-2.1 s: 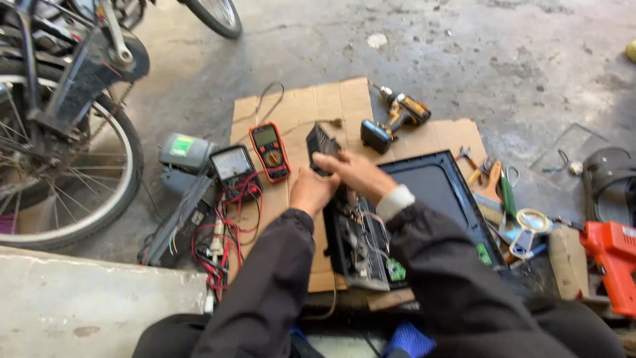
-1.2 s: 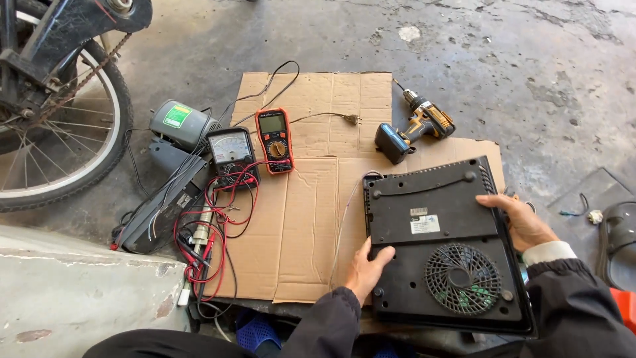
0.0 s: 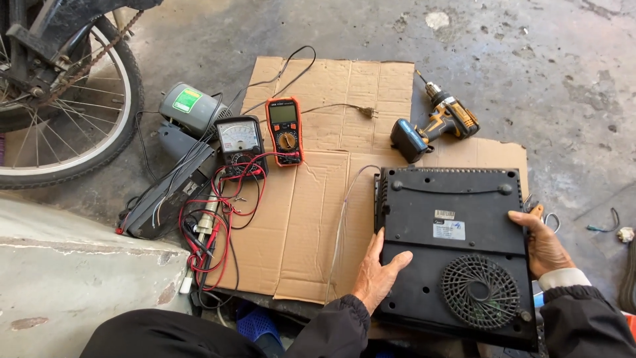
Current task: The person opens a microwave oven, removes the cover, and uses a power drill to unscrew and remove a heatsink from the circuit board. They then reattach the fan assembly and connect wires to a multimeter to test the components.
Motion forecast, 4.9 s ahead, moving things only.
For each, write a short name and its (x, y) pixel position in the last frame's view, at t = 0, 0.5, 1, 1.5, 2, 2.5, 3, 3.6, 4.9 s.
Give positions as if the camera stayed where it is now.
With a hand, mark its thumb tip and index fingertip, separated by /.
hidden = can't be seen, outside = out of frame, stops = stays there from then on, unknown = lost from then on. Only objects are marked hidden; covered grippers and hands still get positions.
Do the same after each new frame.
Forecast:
black induction cooker base with fan and circuit board: (455, 251) (469, 255) (481, 262) (376, 240) (290, 259) (300, 250) (309, 245) (313, 245) (309, 248)
black cooker top cover with green control board: (379, 207) (379, 207) (379, 207) (379, 207) (379, 207) (379, 207) (434, 246) stops
left hand: (408, 253)/(381, 229) (415, 261)/(387, 232) (398, 273)/(374, 239) (337, 241)/(337, 214) (219, 208)/(264, 214) (251, 206)/(253, 215) (263, 199)/(259, 204) (274, 218)/(257, 205) (259, 219)/(255, 213)
right hand: (511, 215)/(499, 212) (533, 222)/(520, 219) (549, 221)/(533, 233) (349, 191)/(375, 187) (243, 231)/(266, 204) (342, 316)/(345, 307) (443, 317)/(440, 325) (441, 321)/(441, 321) (340, 246)/(344, 238)

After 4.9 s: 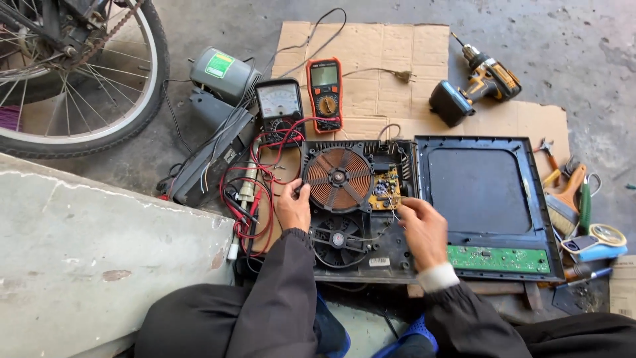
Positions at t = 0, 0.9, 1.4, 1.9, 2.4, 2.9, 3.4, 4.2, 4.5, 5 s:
round copper induction coil: (339, 178) (352, 169) (341, 148) (337, 148) (342, 151) (325, 171) (323, 175) stops
left hand: (307, 185)/(300, 180) (312, 171)/(307, 160) (297, 159)/(295, 153) (301, 173)/(300, 167) (301, 171)/(300, 166) (293, 164)/(285, 155) (294, 156)/(284, 151) (474, 240)/(475, 239) (542, 332)/(541, 333) (479, 318)/(481, 317)
right hand: (399, 205)/(401, 198) (385, 173)/(388, 174) (363, 137)/(374, 138) (351, 132)/(367, 127) (365, 146)/(376, 136) (349, 193)/(358, 175) (388, 221)/(384, 192) outside outside outside

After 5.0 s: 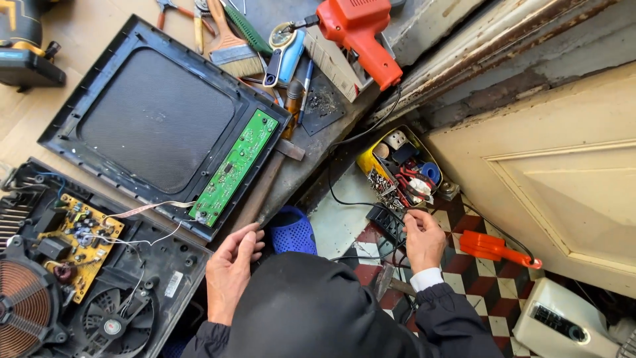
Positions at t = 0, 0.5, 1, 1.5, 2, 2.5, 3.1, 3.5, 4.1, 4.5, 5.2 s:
small metal screw: hidden hidden hidden hidden hidden hidden hidden (367, 195) (340, 208) (207, 231) (148, 267)
left hand: (251, 235)/(259, 225) (233, 261)/(239, 247) (216, 262)/(225, 249) (215, 261)/(223, 248) (215, 260)/(225, 248) (213, 263)/(223, 249) (216, 263)/(227, 249) (224, 260)/(232, 247) (221, 263)/(230, 249) (195, 244)/(208, 220) (146, 272)/(147, 265)
right hand: (409, 216)/(407, 214) (399, 212)/(401, 203) (394, 203)/(397, 200) (397, 203)/(397, 201) (371, 190)/(370, 185) (375, 187)/(375, 188) (372, 187)/(373, 188) (376, 200)/(374, 190) (341, 219)/(345, 189) (216, 234)/(211, 214) (276, 116)/(279, 107)

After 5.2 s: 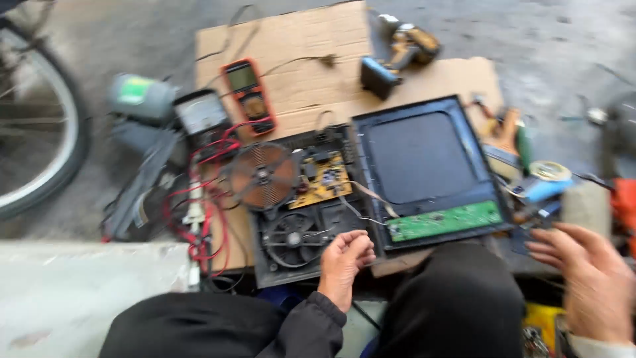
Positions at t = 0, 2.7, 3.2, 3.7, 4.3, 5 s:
yellow and black cordless drill: (409, 46) hidden hidden (428, 283) (394, 270) (361, 239)
small metal screw: (367, 237) (253, 218) (257, 221) (267, 223) hidden hidden
left hand: (367, 239)/(364, 235) (237, 211)/(253, 209) (245, 216)/(258, 217) (256, 221)/(271, 218) (243, 214)/(267, 207) (233, 190)/(238, 196)

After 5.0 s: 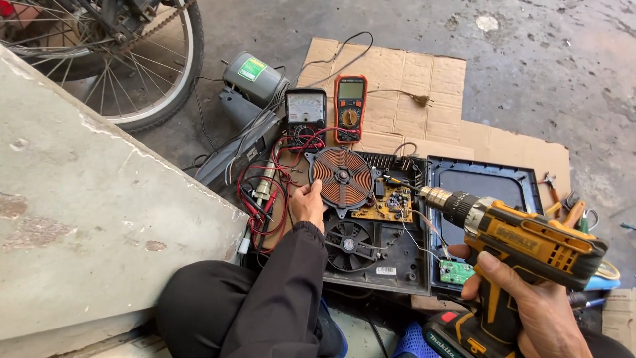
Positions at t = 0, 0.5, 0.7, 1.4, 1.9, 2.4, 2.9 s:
round copper induction coil: (342, 177) (353, 160) (356, 159) (361, 156) stops
yellow and black cordless drill: (517, 254) (474, 249) (435, 223) (377, 196) (367, 197) (363, 197) (354, 190)
left hand: (317, 181)/(316, 188) (326, 155)/(325, 155) (329, 149)/(327, 148) (336, 139)/(340, 139) stops
right hand: (481, 252)/(475, 231) (438, 259)/(434, 255) (401, 239)/(399, 231) (349, 215)/(352, 202) (338, 218)/(348, 206) (333, 219)/(350, 206) (324, 214)/(339, 207)

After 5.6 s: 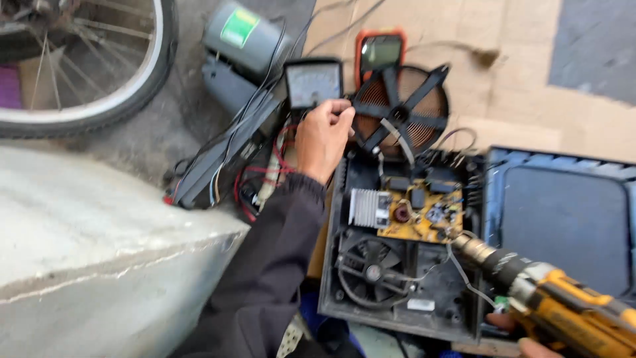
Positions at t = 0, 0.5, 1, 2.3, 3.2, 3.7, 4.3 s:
yellow and black cordless drill: hidden hidden hidden (537, 329) outside outside outside
left hand: (352, 113)/(346, 111) (344, 237)/(341, 227) (343, 230)/(342, 227) (340, 233)/(340, 225) (347, 243)/(342, 228) (351, 234)/(346, 217) (349, 234)/(351, 231)

